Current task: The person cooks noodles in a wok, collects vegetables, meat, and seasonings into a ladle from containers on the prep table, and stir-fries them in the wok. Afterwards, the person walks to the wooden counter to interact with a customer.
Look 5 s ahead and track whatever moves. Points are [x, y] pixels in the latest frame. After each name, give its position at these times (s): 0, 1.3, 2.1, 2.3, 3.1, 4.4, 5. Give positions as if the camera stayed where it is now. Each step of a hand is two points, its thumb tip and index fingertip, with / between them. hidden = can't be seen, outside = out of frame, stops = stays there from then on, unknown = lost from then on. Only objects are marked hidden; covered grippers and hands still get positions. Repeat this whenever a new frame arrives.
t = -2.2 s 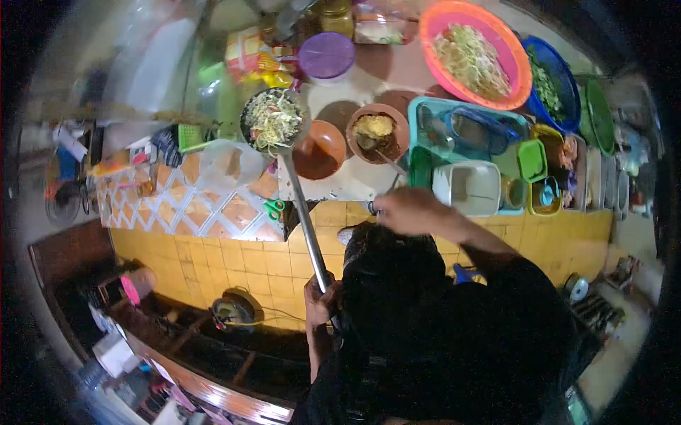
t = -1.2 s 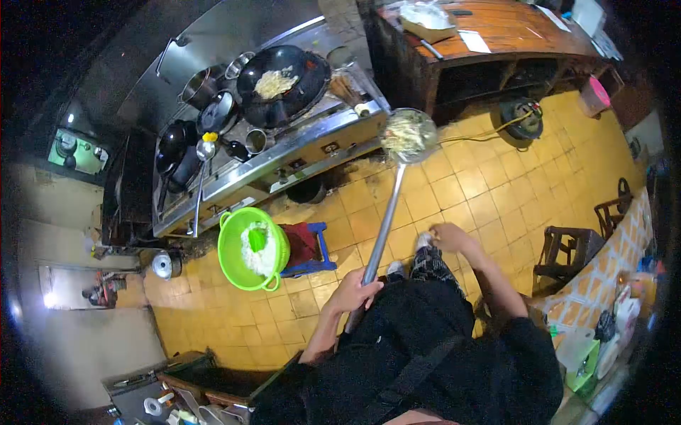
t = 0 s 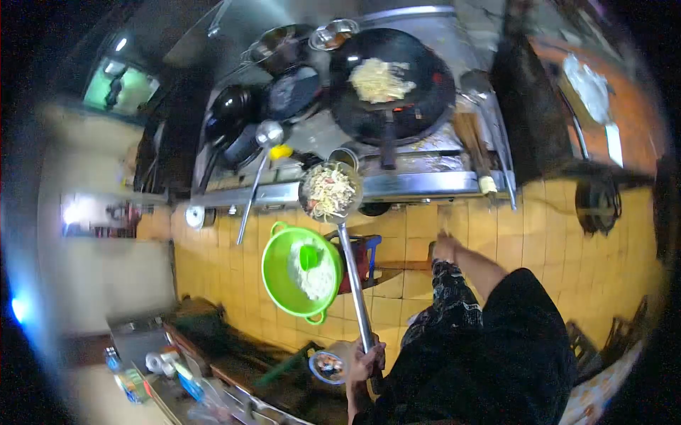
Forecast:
long-handled steel ladle: [347, 250] [250, 416] [192, 377] [192, 382] [189, 367] [175, 335] [179, 330]
metal spoon: hidden hidden hidden [186, 362] [178, 346] [167, 355] [167, 353]
left hand: [380, 343]/[374, 346] [280, 419]/[284, 421] [206, 380]/[208, 382] [201, 379]/[202, 382] [175, 343]/[176, 343] [157, 311]/[156, 312] [159, 306]/[160, 307]
right hand: [436, 248]/[437, 244] [256, 388]/[255, 387] [180, 337]/[180, 336] [177, 343]/[179, 341] [178, 340]/[179, 339] [163, 356]/[165, 356] [164, 354]/[165, 354]

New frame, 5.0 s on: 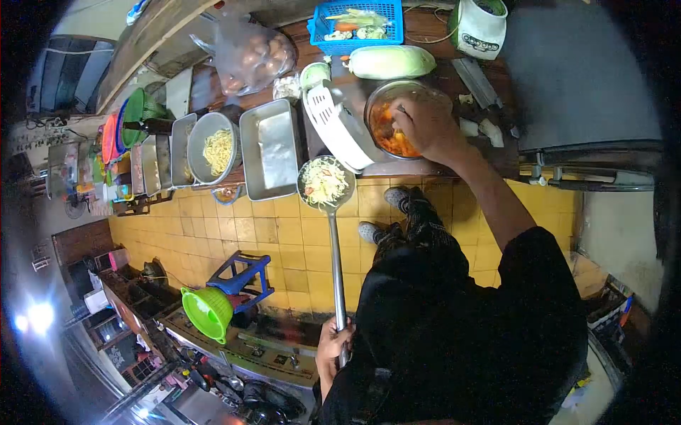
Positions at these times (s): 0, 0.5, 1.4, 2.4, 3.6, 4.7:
long-handled steel ladle: [335, 242] [342, 251] [362, 253] [344, 248] [345, 239] [323, 251]
metal spoon: [392, 127] [400, 125] [449, 204] [426, 200] [419, 200] [465, 164]
left hand: [351, 327]/[349, 325] [337, 341]/[335, 334] [325, 335]/[320, 331] [309, 331]/[310, 327] [307, 322]/[308, 318] [303, 330]/[302, 325]
right hand: [399, 117]/[402, 112] [422, 120]/[418, 111] [503, 214]/[490, 204] [455, 212]/[447, 203] [452, 220]/[445, 207] [496, 213]/[492, 193]

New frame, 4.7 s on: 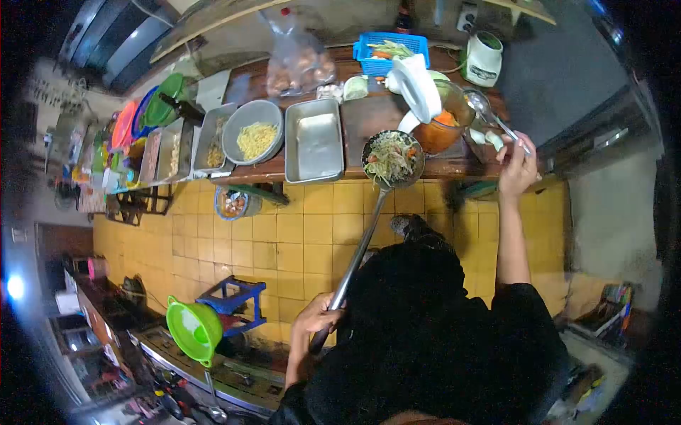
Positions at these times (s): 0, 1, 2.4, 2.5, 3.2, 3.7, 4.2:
long-handled steel ladle: [371, 221] [212, 235] [161, 175] [161, 172] [175, 165] stops
metal spoon: [494, 118] [370, 132] hidden hidden hidden hidden hidden
left hand: [342, 316]/[342, 309] [252, 304]/[252, 309] [158, 225]/[157, 227] [156, 221]/[157, 223] stops
right hand: [521, 141]/[515, 132] [383, 148]/[391, 133] [234, 127]/[237, 125] [234, 124]/[237, 121] [204, 117]/[205, 114] [242, 132]/[246, 130] [182, 123]/[181, 116]

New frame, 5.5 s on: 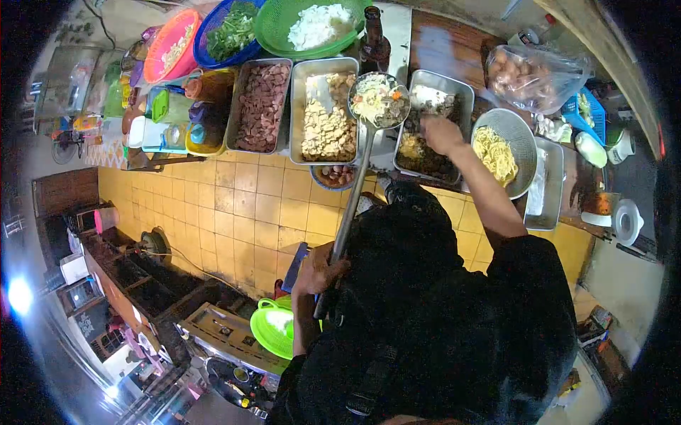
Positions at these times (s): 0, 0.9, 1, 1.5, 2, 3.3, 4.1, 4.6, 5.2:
right hand: [426, 132]/[428, 128] [437, 113]/[435, 110] [440, 114]/[440, 112] [422, 126]/[422, 122] [423, 128]/[416, 121] [432, 107]/[434, 100] [440, 133]/[436, 125] [425, 149]/[418, 143] [430, 134]/[423, 116]

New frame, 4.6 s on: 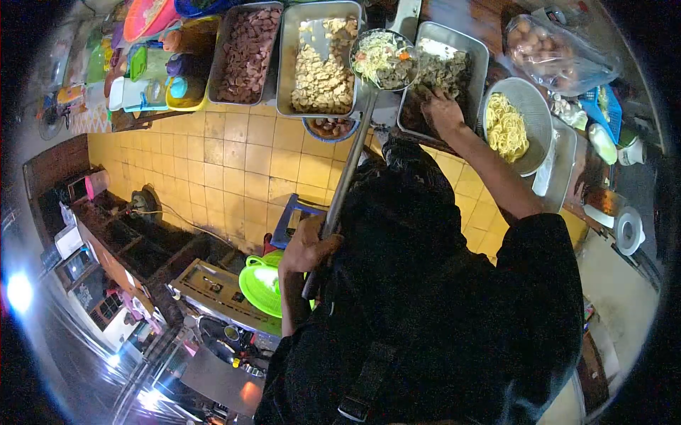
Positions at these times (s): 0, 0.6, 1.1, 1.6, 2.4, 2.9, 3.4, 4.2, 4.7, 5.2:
right hand: [430, 108]/[423, 100] [439, 92]/[433, 72] [427, 114]/[424, 112] [434, 78]/[428, 71] [424, 121]/[417, 113] [432, 110]/[429, 102] [439, 95]/[433, 91] [421, 108]/[418, 103] [426, 110]/[426, 106] [439, 101]/[436, 95]

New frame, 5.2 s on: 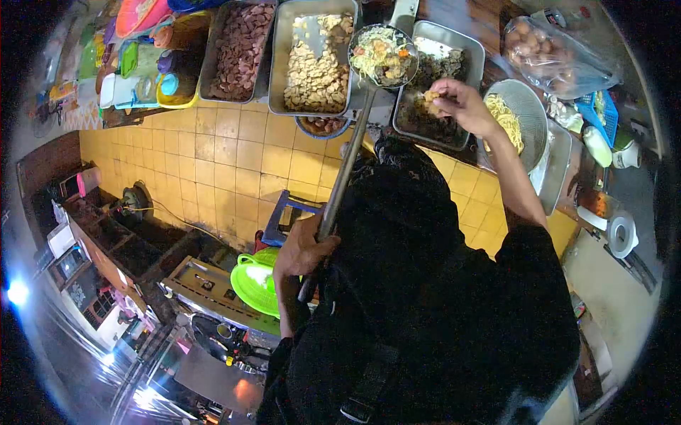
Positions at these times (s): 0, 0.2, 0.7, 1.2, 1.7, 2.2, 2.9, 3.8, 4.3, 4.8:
long-handled steel ladle: [361, 127] [363, 128] [353, 128] [200, 170] [144, 268] [153, 307] [195, 344] [186, 351] [186, 340] [194, 342]
black wok with stir-fry: hidden hidden hidden hidden [219, 340] [219, 340] [219, 340] [205, 346] [212, 344] [218, 344]
light brown piece of meat: [431, 99] [426, 83] hidden hidden hidden hidden hidden hidden hidden hidden
left hand: [336, 239]/[328, 232] [337, 241]/[328, 233] [335, 252]/[329, 245] [244, 270]/[245, 264] [163, 254]/[167, 250] [171, 295]/[173, 284] [205, 328]/[206, 319] [178, 348]/[178, 346] [187, 334]/[186, 332] [195, 327]/[198, 327]
right hand: [434, 102]/[432, 95] [434, 86]/[429, 77] [447, 71]/[446, 62] [258, 130]/[256, 116] [169, 271]/[174, 268] [151, 290]/[153, 288] [183, 322]/[182, 327] [163, 336]/[165, 337] [162, 323]/[165, 325] [177, 331]/[178, 327]

